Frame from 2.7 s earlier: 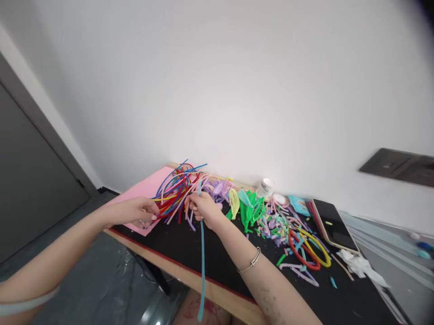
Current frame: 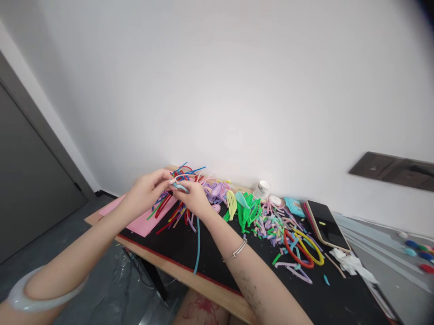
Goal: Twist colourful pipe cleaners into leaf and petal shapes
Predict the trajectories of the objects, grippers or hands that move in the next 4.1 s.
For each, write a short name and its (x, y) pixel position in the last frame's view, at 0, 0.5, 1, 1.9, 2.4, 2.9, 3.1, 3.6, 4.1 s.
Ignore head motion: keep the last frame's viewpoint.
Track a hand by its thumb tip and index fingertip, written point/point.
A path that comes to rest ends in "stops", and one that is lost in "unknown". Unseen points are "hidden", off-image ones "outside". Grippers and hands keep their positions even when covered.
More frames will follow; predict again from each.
single light blue pipe cleaner: (198, 222) (200, 223) (323, 182) (289, 236) (286, 247) stops
pair of light blue pipe cleaners: (178, 183) (178, 188) (282, 150) (244, 202) (264, 229) (253, 243) (253, 246) (247, 244) (244, 244)
left hand: (174, 181)/(173, 183) (184, 196)/(185, 197) unknown
right hand: (174, 191)/(172, 188) (179, 190)/(179, 196) (328, 123)/(308, 132) (292, 201)/(287, 199) (285, 209)/(280, 215) (282, 211)/(276, 220) (286, 210)/(280, 218) (281, 213)/(274, 218) (280, 213)/(274, 220)

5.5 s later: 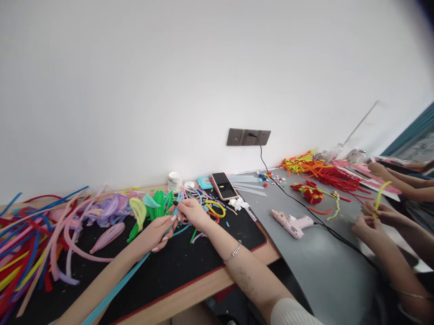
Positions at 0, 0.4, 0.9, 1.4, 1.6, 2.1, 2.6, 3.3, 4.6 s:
pair of light blue pipe cleaners: (151, 252) (159, 251) (165, 248) (170, 235) (172, 233) (171, 229) (167, 212) (167, 219) (164, 221)
left hand: (179, 216)/(175, 228) (179, 217)/(176, 227) (181, 222)/(176, 234) (179, 219)/(176, 228) (180, 223)/(177, 233) (179, 221)/(178, 230) (170, 210)/(173, 216) (165, 211)/(165, 216) (157, 208)/(163, 207)
right hand: (173, 203)/(175, 213) (171, 207)/(175, 213) (175, 203)/(176, 210) (172, 206)/(181, 211) (176, 201)/(183, 207) (170, 209)/(178, 213) (180, 199)/(172, 207) (172, 222)/(174, 224) (164, 232)/(174, 229)

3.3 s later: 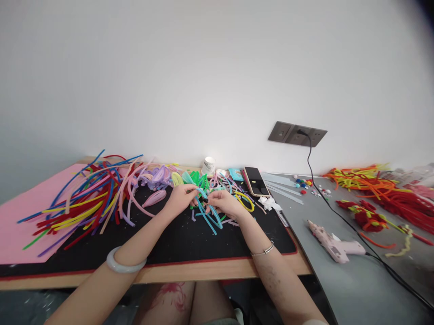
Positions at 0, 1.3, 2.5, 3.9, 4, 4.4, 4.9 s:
pair of light blue pipe cleaners: (202, 199) (201, 199) (202, 196) (201, 186) (202, 181) (198, 188) (188, 195)
left hand: (201, 191)/(200, 195) (197, 186)/(201, 187) (196, 186)/(193, 191) (188, 175)/(184, 179) (188, 176)/(189, 173) (196, 182)/(199, 190) (199, 183)/(191, 193)
right hand: (206, 202)/(207, 205) (201, 209)/(208, 209) (210, 199)/(217, 199) (213, 189)/(219, 191) (215, 186)/(222, 189) (200, 198)/(206, 199) (234, 188)/(233, 184)

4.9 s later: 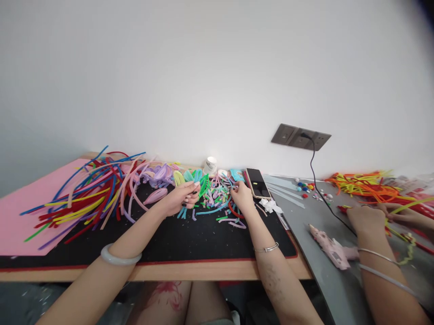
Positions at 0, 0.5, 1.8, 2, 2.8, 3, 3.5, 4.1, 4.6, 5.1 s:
single light blue pipe cleaner: (224, 206) (225, 204) (226, 204) (228, 202) (225, 200) (226, 198) (223, 198) stops
pair of light blue pipe cleaners: (190, 193) (194, 194) (193, 191) (192, 189) (188, 187) (188, 187) (197, 184) (204, 194) stops
left hand: (201, 182)/(193, 192) (207, 188)/(196, 197) (202, 179)/(197, 191) (200, 179)/(197, 190) (194, 174)/(193, 186) (195, 174)/(194, 186) (204, 185)/(205, 191) (209, 196)/(208, 201) stops
right hand: (235, 189)/(234, 184) (230, 185)/(230, 183) (234, 188)/(233, 182) (234, 186)/(233, 179) (221, 184)/(217, 189) (223, 185)/(217, 188) (218, 186)/(211, 187) (219, 185)/(212, 191) (217, 186)/(217, 192) (215, 188)/(215, 192)

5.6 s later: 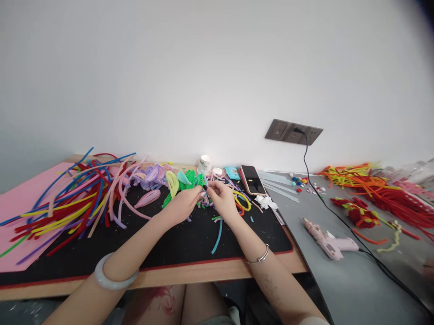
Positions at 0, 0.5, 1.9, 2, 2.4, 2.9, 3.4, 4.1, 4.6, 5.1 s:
single light blue pipe cleaner: (214, 193) (210, 190) (205, 192) (199, 188) (203, 187) (211, 188) (212, 189) (214, 195) stops
pair of light blue pipe cleaners: (195, 194) (196, 195) (186, 194) (183, 194) (182, 195) (186, 202) (186, 201) (182, 200) stops
left hand: (202, 193)/(200, 200) (204, 193)/(201, 203) (197, 189)/(196, 197) (195, 186)/(194, 194) (194, 188)/(193, 194) (200, 200)/(200, 206) (202, 200)/(201, 206) (202, 199)/(196, 205) stops
right hand: (207, 188)/(206, 191) (207, 188)/(210, 198) (203, 190)/(200, 196) (205, 190)/(200, 189) (215, 180)/(208, 185) (211, 186)/(211, 186) (215, 181)/(215, 188) (225, 175)/(223, 177) (227, 174)/(227, 180) (230, 173)/(231, 179)

